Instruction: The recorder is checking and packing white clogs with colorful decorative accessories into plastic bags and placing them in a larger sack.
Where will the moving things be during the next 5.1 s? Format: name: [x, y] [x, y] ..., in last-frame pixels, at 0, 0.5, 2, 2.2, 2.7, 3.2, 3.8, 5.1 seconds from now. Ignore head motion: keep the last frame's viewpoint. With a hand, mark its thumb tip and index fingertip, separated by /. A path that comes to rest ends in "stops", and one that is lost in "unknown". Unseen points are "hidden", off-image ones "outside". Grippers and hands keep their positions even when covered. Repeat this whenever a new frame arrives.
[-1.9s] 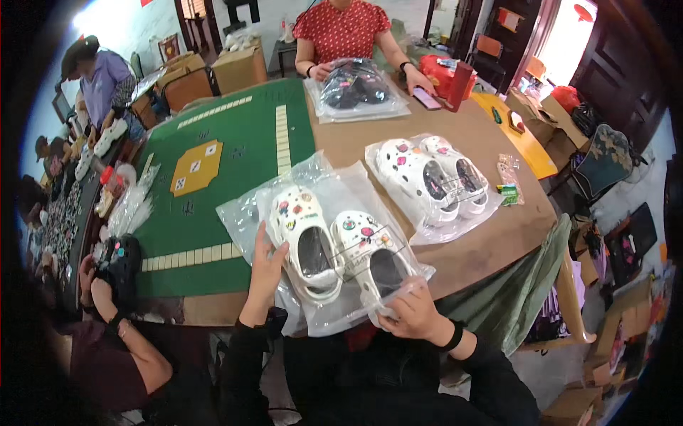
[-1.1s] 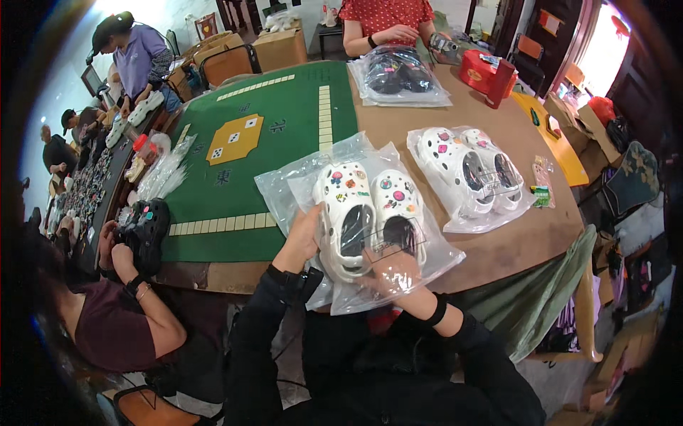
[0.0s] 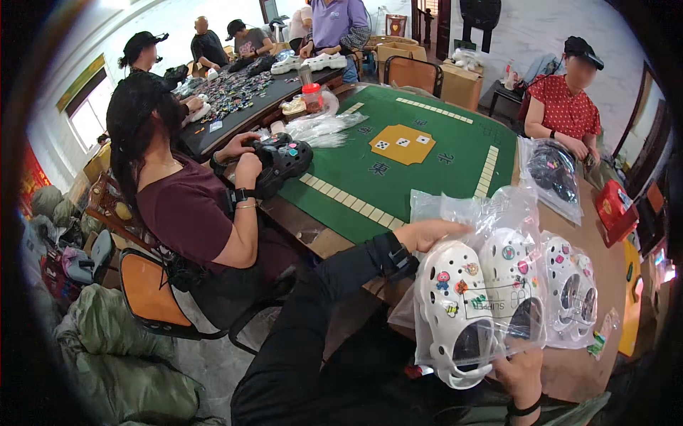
white clog with bee and green lettering charms: [457, 309] [446, 342] [434, 275] [441, 270] [427, 272] [420, 277] [420, 275] [426, 261]
white clog with pink round charm: [512, 290] [499, 312] [463, 313] [464, 314] [475, 308] [473, 317] stops
clear plastic bag with printed label: [493, 275] [448, 248] [458, 215] stops
left hand: [470, 223]/[476, 234] [422, 206]/[422, 199] [419, 262]/[431, 270] [433, 252]/[443, 260] [428, 260]/[441, 261] [429, 275]/[438, 271] [430, 280]/[441, 269] [438, 273]/[448, 259]
right hand: [496, 363]/[496, 358] [492, 379]/[502, 374] [395, 353]/[422, 313] [396, 361]/[412, 325] [430, 343]/[448, 319] [450, 295]/[468, 268] [447, 294]/[465, 267] [456, 278]/[476, 265]

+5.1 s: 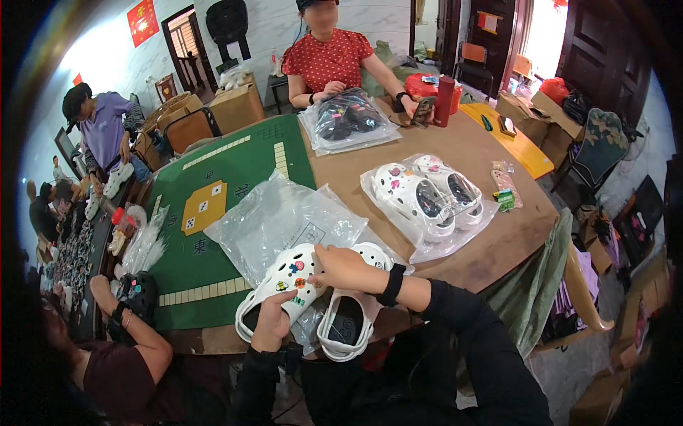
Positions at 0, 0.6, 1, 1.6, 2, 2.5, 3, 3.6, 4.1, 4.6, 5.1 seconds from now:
left hand: [295, 291]/[295, 272] [297, 281]/[299, 264] [306, 281]/[308, 263] [306, 278]/[308, 261] [306, 277]/[308, 261] [297, 281]/[299, 264] [301, 275]/[305, 258] [296, 274]/[300, 263] [297, 276]/[300, 261] [306, 280]/[306, 261] [304, 277]/[310, 263]
right hand: [313, 281]/[321, 256] [316, 261]/[325, 248] [327, 263]/[336, 247] [325, 260]/[336, 245] [323, 258]/[336, 242] [176, 323]/[118, 296] [320, 239]/[335, 224] [313, 260]/[330, 244] [315, 261]/[330, 246] [326, 265]/[340, 244] [327, 262]/[339, 243]

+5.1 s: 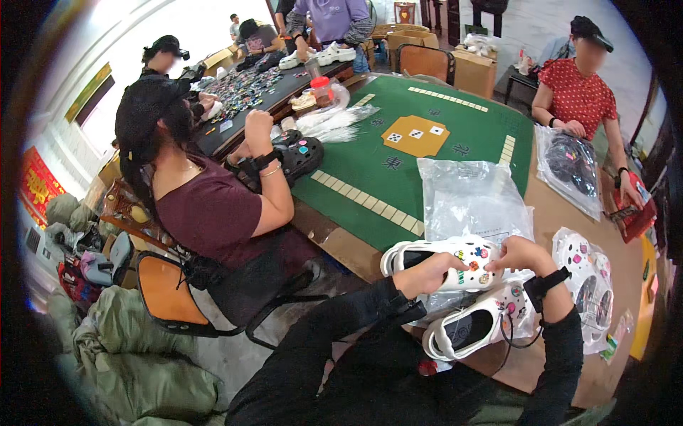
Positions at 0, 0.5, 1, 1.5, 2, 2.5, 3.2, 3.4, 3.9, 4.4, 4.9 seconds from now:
white clog with bee and green lettering charms: [446, 262] [447, 261] [445, 259] [446, 247] [447, 255] [448, 254] [450, 251] [452, 251] [464, 259] [446, 265] [459, 266]
left hand: [467, 268]/[477, 260] [467, 266]/[474, 260] [465, 265]/[475, 257] [463, 235]/[478, 239] [465, 254]/[476, 249] [465, 255]/[474, 249] [465, 243]/[478, 249] [466, 241]/[479, 245] [474, 228]/[495, 242] [468, 270]/[474, 268] [479, 242]/[491, 254]
right hand: [489, 272]/[508, 266] [486, 268]/[506, 270] [484, 268]/[504, 263] [485, 254]/[503, 243] [484, 262]/[501, 249] [483, 262]/[500, 245] [505, 240]/[516, 240] [537, 254]/[545, 253] [479, 337]/[500, 299] [495, 313]/[498, 297] [491, 312]/[471, 286]

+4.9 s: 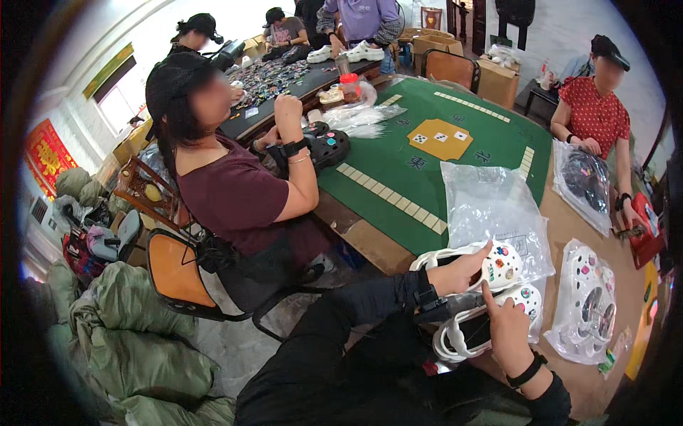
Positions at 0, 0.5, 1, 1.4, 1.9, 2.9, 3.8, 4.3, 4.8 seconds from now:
white clog with bee and green lettering charms: [474, 266] [472, 269] [488, 277] [485, 289] stops
white clog with pink round charm: [487, 323] [497, 322] [518, 318] [525, 304] stops
left hand: [495, 244]/[505, 257] [500, 276]/[503, 289] [484, 302]/[498, 307] [467, 290]/[467, 273] [469, 301]/[464, 274] unknown
right hand: [502, 312]/[486, 285] [493, 304]/[485, 288] [513, 306]/[508, 291] [516, 304]/[508, 293] [516, 336]/[516, 308] [510, 319]/[520, 285] [508, 318]/[522, 289] [506, 328]/[509, 316] [504, 334]/[508, 312]

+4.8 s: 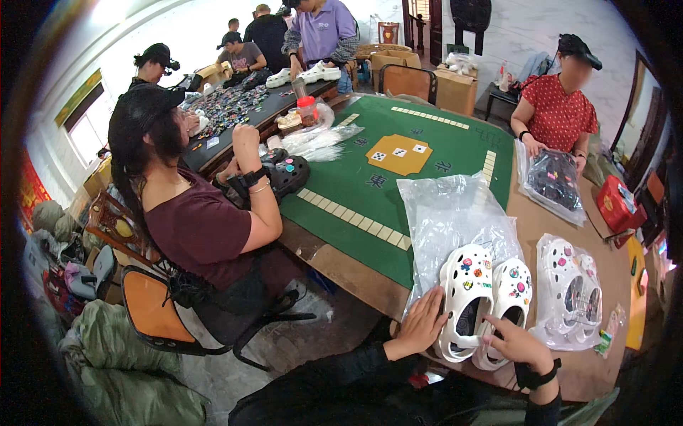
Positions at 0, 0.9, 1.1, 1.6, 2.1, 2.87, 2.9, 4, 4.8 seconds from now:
white clog with bee and green lettering charms: [465, 297] [470, 305] [478, 312] [479, 302] stops
white clog with pink round charm: [506, 308] [511, 312] [521, 316] [520, 309] stops
clear plastic bag with printed label: [452, 234] [450, 243] [452, 255] stops
left hand: [446, 315]/[439, 288] [441, 312]/[441, 289] [435, 316]/[438, 298] [432, 317]/[431, 293] [427, 315]/[432, 296] stops
right hand: [486, 340]/[487, 318] [483, 338]/[497, 323] [490, 346]/[507, 326] [495, 336]/[507, 308] [514, 362]/[520, 338] [493, 360]/[510, 340] [493, 360]/[510, 340] unknown

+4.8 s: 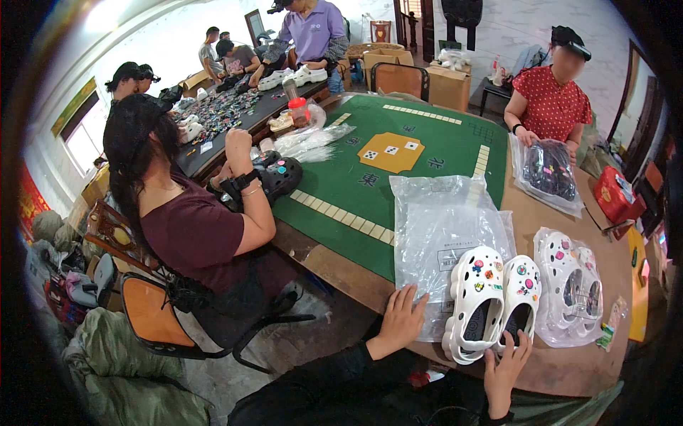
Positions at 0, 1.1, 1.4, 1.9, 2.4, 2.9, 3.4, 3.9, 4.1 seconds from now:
white clog with bee and green lettering charms: [475, 299] [475, 299] [475, 299] [475, 299] [477, 296] [460, 313] [466, 312] stops
left hand: [421, 313]/[425, 294] [423, 313]/[427, 295] [422, 314]/[427, 295] [414, 315]/[419, 297] [414, 312]/[420, 295] [413, 311]/[416, 295] stops

